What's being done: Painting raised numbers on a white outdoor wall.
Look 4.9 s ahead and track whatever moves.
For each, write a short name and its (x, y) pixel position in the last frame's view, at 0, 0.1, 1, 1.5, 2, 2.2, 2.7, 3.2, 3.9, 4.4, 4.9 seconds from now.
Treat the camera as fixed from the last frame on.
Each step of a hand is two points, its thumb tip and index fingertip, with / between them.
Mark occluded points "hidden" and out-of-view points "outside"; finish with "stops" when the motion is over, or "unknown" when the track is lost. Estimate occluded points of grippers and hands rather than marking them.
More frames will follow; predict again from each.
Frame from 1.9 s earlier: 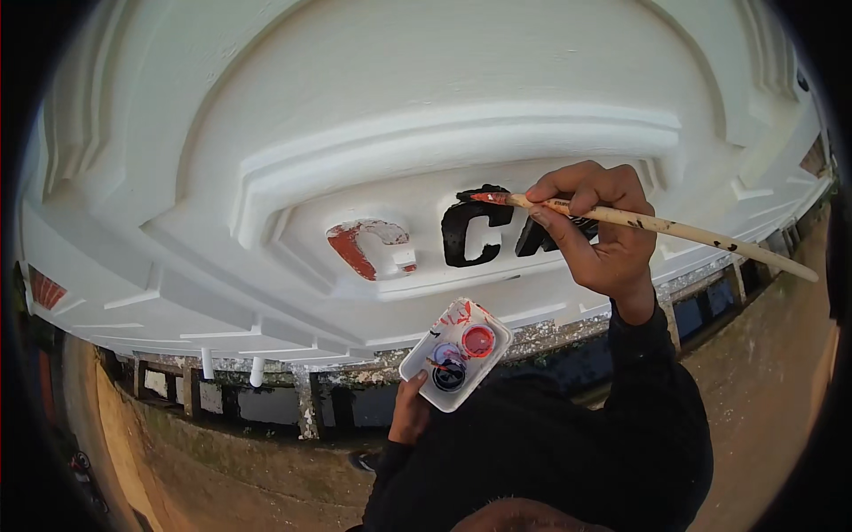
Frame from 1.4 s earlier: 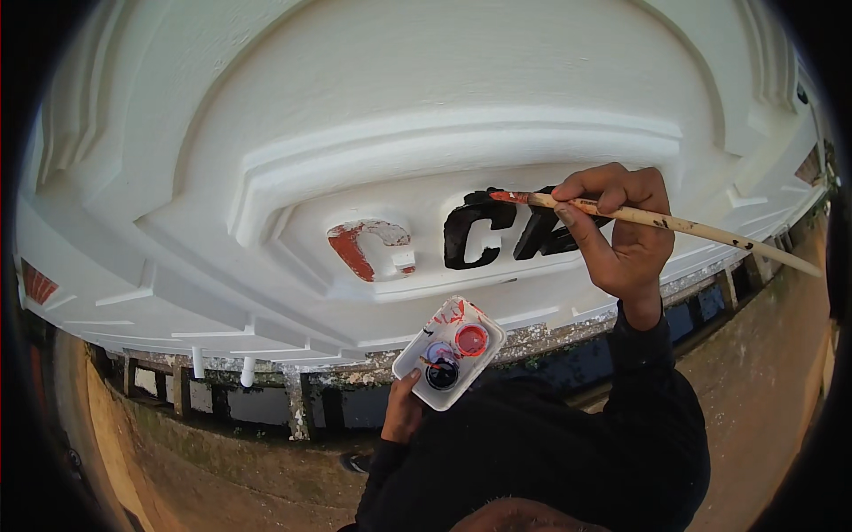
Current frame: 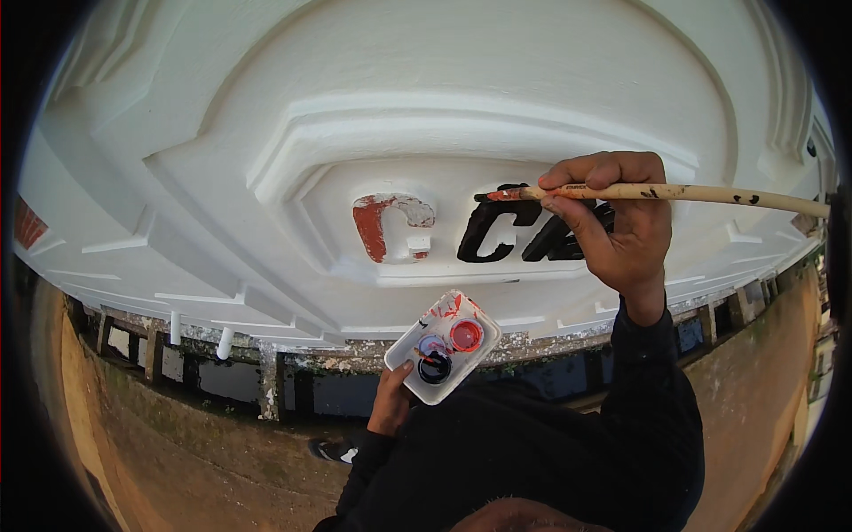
long wooden paintbrush: (646, 192) (636, 182) (577, 144) (565, 119) (569, 117) (581, 109) (595, 118) (623, 132) (626, 137) (613, 315) (601, 328)
right hand: (554, 198)/(589, 174) (540, 194)/(569, 172) (493, 200)/(491, 176) (499, 184)/(495, 166) (506, 171)/(514, 160) (513, 167)/(521, 156) (525, 170)/(534, 157) (543, 165)/(560, 154) (550, 166)/(571, 152) (536, 293)/(569, 288) (548, 302)/(574, 305)

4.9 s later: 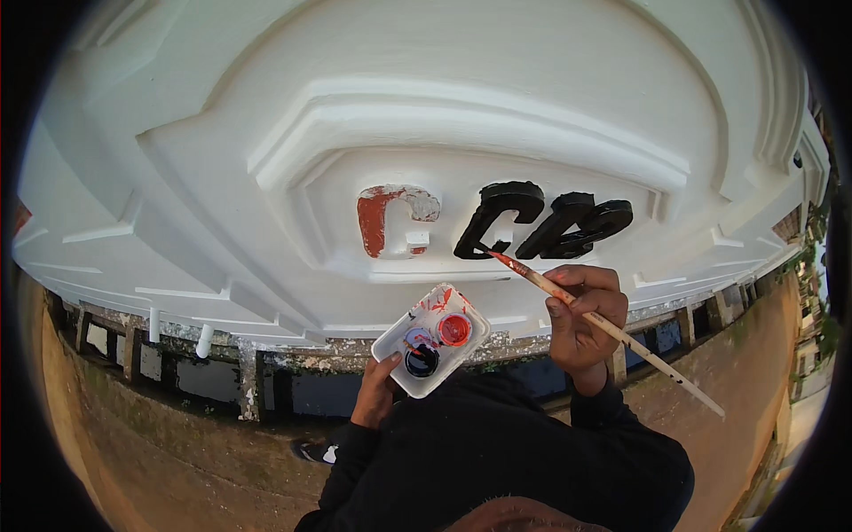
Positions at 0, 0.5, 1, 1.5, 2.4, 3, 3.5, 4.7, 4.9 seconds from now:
long wooden paintbrush: (599, 321) (575, 309) (561, 367) (614, 299) (562, 318) (544, 323) (524, 323) (516, 291) (503, 286)
white plastic tray with paint cups: (431, 340) (419, 347) (377, 364) (402, 343) (382, 346) (366, 354) (331, 361) (297, 399) (294, 397)
left hand: (397, 356)/(404, 342) (384, 363)/(391, 352) (336, 369)/(347, 351) (367, 352)/(377, 336) (358, 361)/(362, 336) (342, 370)/(348, 344) (306, 379)/(316, 350) (266, 404)/(271, 384) (264, 401)/(267, 383)
right hand: (548, 297)/(574, 299) (551, 303)/(575, 295) (530, 340)/(554, 343) (595, 274)/(612, 281) (550, 294)/(564, 304) (534, 288)/(545, 298) (517, 292)/(530, 307) (510, 287)/(529, 303) (493, 276)/(512, 294)

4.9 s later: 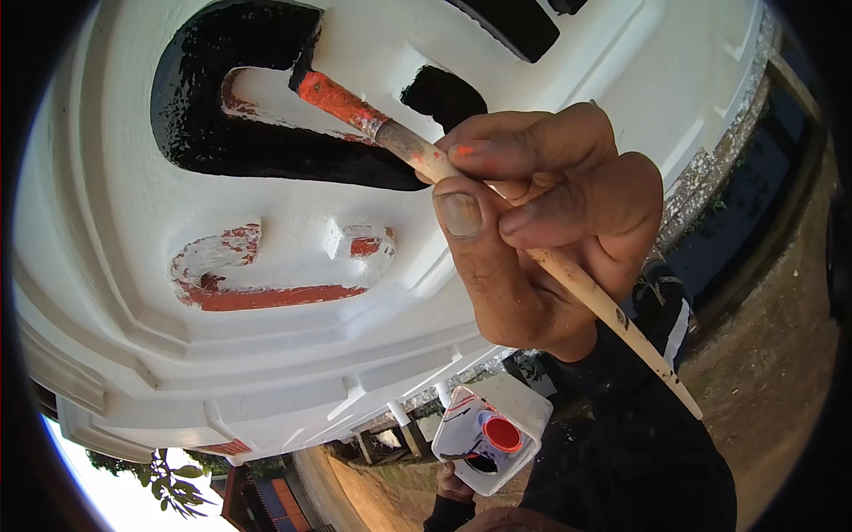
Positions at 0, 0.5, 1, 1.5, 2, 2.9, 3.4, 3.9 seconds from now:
long wooden paintbrush: (486, 199) (531, 188) (481, 198) (501, 214) (502, 193) (689, 493) outside outside
white plastic tray with paint cups: (491, 434) (490, 437) (490, 434) (491, 435) (494, 435) (533, 381) (532, 376) (510, 382)
left hand: (447, 463)/(462, 431) (446, 466)/(459, 433) (444, 464)/(462, 433) (445, 465)/(462, 433) (449, 464)/(463, 432) (468, 421)/(498, 383) (458, 413)/(494, 368) (447, 417)/(481, 376)
right hand: (452, 196)/(523, 198) (506, 200)/(597, 209) (442, 200)/(496, 213) (452, 225)/(512, 237) (470, 195)/(517, 210) (611, 460)/(736, 468) (496, 531)/outside (475, 514)/(486, 521)

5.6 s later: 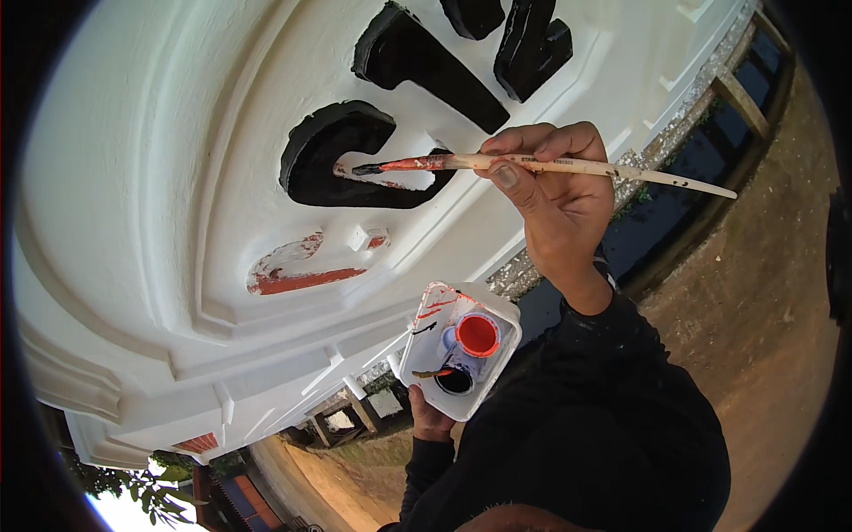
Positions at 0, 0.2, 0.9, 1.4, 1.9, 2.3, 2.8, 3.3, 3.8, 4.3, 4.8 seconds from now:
long wooden paintbrush: (539, 164) (530, 166) (530, 165) (519, 159) (522, 171) (520, 186) (512, 184) (510, 206) (479, 220) (469, 212) (487, 242)
white plastic tray with paint cups: (461, 350) (464, 353) (471, 357) (470, 361) (476, 369) (475, 369) (474, 371) (476, 373) stops
left hand: (408, 388)/(428, 350) (412, 391)/(432, 354) (418, 394)/(439, 357) (421, 399)/(440, 365) (428, 407)/(443, 372) stops
right hand: (503, 171)/(541, 148) (485, 176)/(516, 150) (480, 173)/(513, 153) (469, 169)/(506, 143) (487, 174)/(524, 155) (470, 182)/(511, 162) (476, 186)/(516, 171) (498, 207)/(541, 195) (476, 233)/(516, 225) (467, 217)/(515, 210) (486, 253)/(532, 259)

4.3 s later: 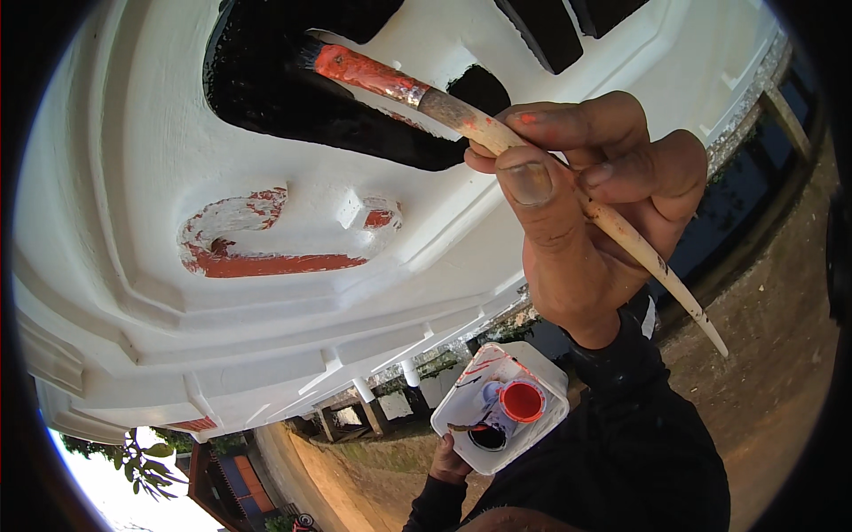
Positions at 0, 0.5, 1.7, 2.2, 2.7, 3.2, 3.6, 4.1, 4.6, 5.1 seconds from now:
long wooden paintbrush: (535, 157) (566, 220) (653, 403) (601, 367) (582, 356) (598, 384) (583, 352) (565, 338) (571, 321) (577, 344)
white plastic tray with paint cups: (501, 407) (503, 407) (527, 389) stops
left hand: (444, 437)/(467, 405) (447, 436)/(470, 403) (474, 421)/(500, 385) stops
right hand: (530, 167)/(620, 160) (561, 243)/(651, 259) (587, 170)/(594, 207) (516, 121)/(512, 209) (507, 123)/(488, 193) (562, 171)/(562, 272) (538, 148)/(524, 233) (499, 133)/(482, 209) (521, 134)/(509, 194) (528, 138)/(512, 203)

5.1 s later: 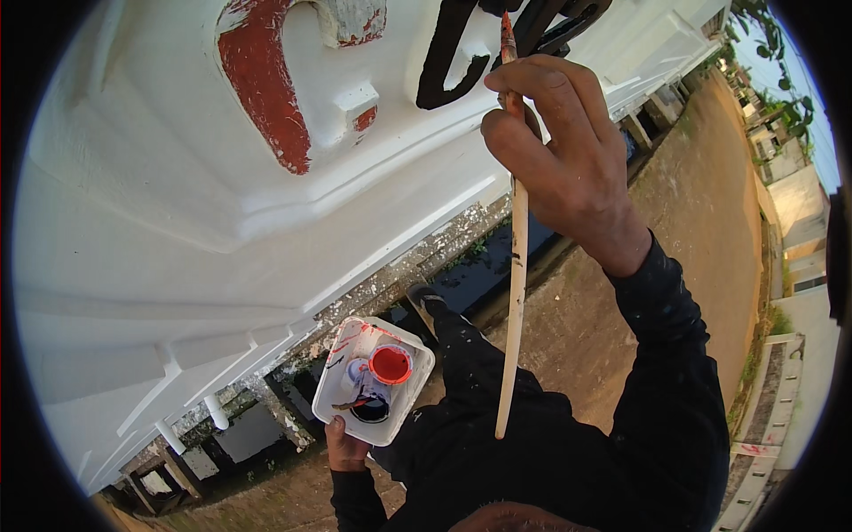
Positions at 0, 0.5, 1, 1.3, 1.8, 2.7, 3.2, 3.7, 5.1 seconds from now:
long wooden paintbrush: (519, 199) (539, 208) (651, 224) (665, 162) (589, 108) (791, 301) (642, 126) (663, 181) (555, 142)
white plastic tray with paint cups: (373, 380) (373, 379) (360, 376) (354, 373) (344, 383) (366, 337) (414, 315) (480, 248) (450, 235)
left hand: (335, 419)/(343, 384) (337, 419)/(342, 383) (330, 418)/(334, 376) (331, 416)/(327, 373) (327, 424)/(316, 385) (353, 391)/(354, 355) (406, 367)/(378, 324) (454, 289)/(425, 266) (424, 281)/(403, 263)
right hand: (511, 109)/(508, 126) (529, 116)/(529, 138) (591, 175)/(612, 190) (647, 144)/(658, 149) (576, 91)/(583, 96) unknown

